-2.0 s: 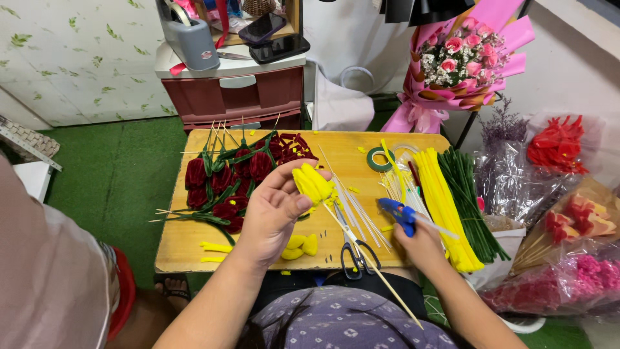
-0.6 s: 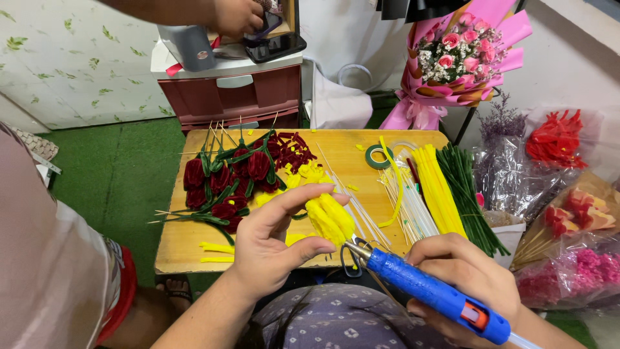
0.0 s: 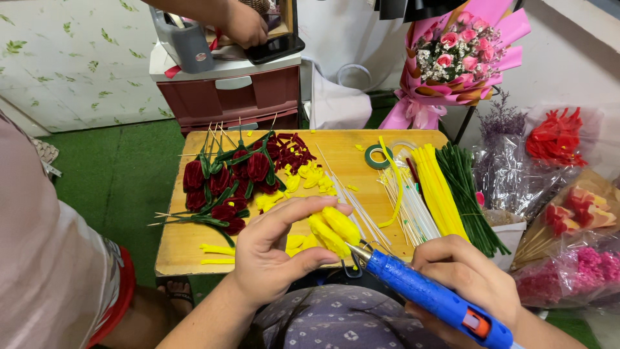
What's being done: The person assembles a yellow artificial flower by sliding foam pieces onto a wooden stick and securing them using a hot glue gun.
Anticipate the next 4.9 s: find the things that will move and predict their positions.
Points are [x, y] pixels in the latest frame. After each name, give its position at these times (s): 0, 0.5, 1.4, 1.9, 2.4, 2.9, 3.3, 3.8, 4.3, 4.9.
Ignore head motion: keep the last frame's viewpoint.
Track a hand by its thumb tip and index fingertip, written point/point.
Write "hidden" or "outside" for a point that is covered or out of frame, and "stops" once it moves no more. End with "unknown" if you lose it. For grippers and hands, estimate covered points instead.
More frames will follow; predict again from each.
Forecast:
yellow flower on a wooden stick: [335, 231] [339, 238] [334, 233] [332, 231] [330, 230] [325, 224] [305, 210] [290, 201] [288, 202] [303, 206]
blue hot glue gun: [436, 297] [439, 299] [438, 302] [437, 303] [434, 303] [431, 294] [494, 276] [406, 205] [395, 204] [380, 195]
left hand: [336, 257]/[330, 202] [343, 263]/[338, 210] [336, 258]/[329, 204] [333, 257]/[328, 204] [330, 255]/[321, 204] [329, 250]/[316, 198] [312, 233]/[295, 188] [299, 222]/[282, 181] [297, 222]/[279, 184] [313, 227]/[290, 190]
right hand: [410, 305]/[414, 278] [410, 303]/[419, 281] [410, 306]/[418, 284] [409, 306]/[416, 284] [408, 308]/[415, 277] [406, 300]/[413, 271] [469, 285]/[461, 264] [397, 212]/[403, 209] [387, 212]/[399, 207] [488, 211]/[491, 210]

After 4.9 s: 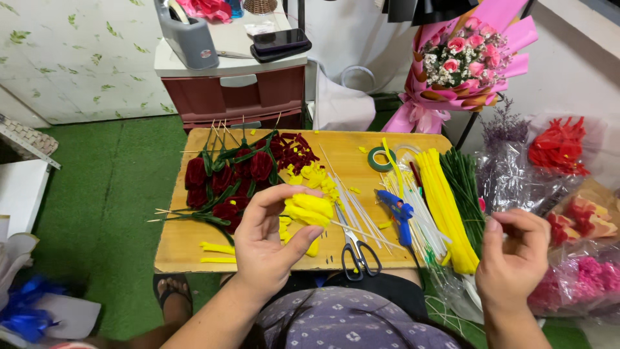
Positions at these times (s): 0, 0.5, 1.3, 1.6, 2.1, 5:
yellow flower on a wooden stick: [310, 209] [339, 232] [346, 244] [349, 242] [360, 246] hidden
left hand: [320, 231]/[297, 192] [347, 254]/[327, 215] [346, 242]/[348, 224] [334, 238]/[348, 224] [344, 247]/[357, 220] unknown
right hand: [494, 219]/[498, 218] [363, 247]/[367, 226] [368, 249]/[373, 239] [367, 250]/[373, 241] [377, 250]/[382, 241] unknown

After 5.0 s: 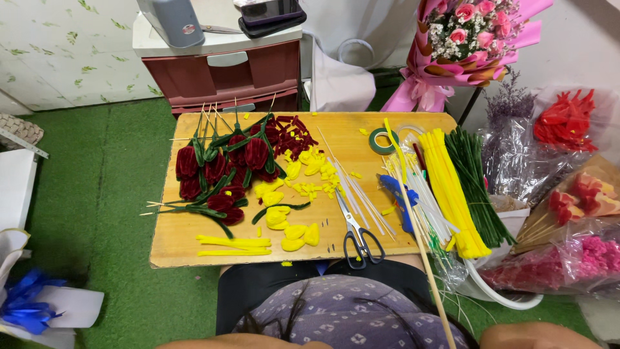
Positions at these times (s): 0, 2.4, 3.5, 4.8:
yellow flower on a wooden stick: hidden [457, 319] [355, 187] [370, 194]

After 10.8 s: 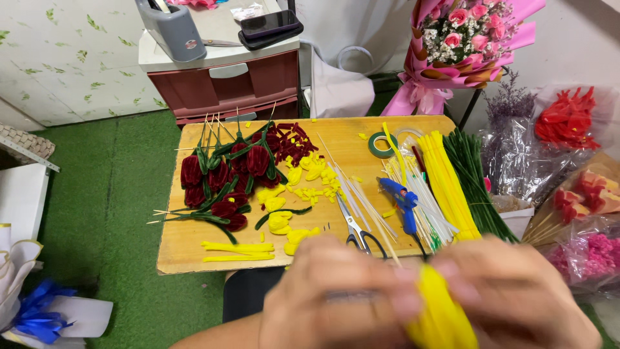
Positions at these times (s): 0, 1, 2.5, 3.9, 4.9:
yellow flower on a wooden stick: [438, 310] [365, 200] [351, 207] [346, 204] [338, 196]
left hand: [408, 332]/[409, 310] [362, 215]/[353, 178] [380, 231]/[373, 184] [363, 212]/[364, 202] [358, 217]/[360, 180]
right hand: [459, 311]/[448, 281] [382, 214]/[376, 182] [360, 206]/[354, 184] [358, 204]/[339, 197] [354, 202]/[344, 192]

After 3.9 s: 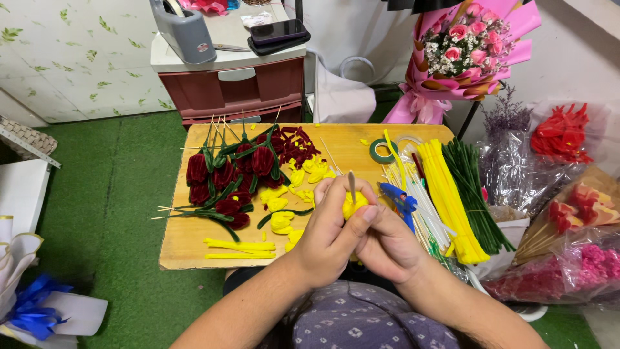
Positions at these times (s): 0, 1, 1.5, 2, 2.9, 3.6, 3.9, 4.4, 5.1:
yellow flower on a wooden stick: [354, 204] [345, 196] [323, 179] [331, 177] [329, 178] [330, 176] [334, 171] [333, 176] [347, 169]
left hand: [371, 209]/[372, 201] [367, 214]/[368, 180] [307, 165]/[333, 161] [324, 166]/[338, 163] [327, 167]/[342, 161] [327, 166]/[345, 160] [331, 164]/[346, 153] [331, 161]/[344, 155] [345, 190]/[342, 161]
right hand: [364, 205]/[345, 197] [359, 203]/[350, 193] [373, 184]/[362, 176] [339, 193]/[347, 179] [339, 194]/[334, 197] [337, 188]/[337, 192] [347, 180]/[351, 176] [343, 186]/[343, 183] [363, 177]/[367, 177]

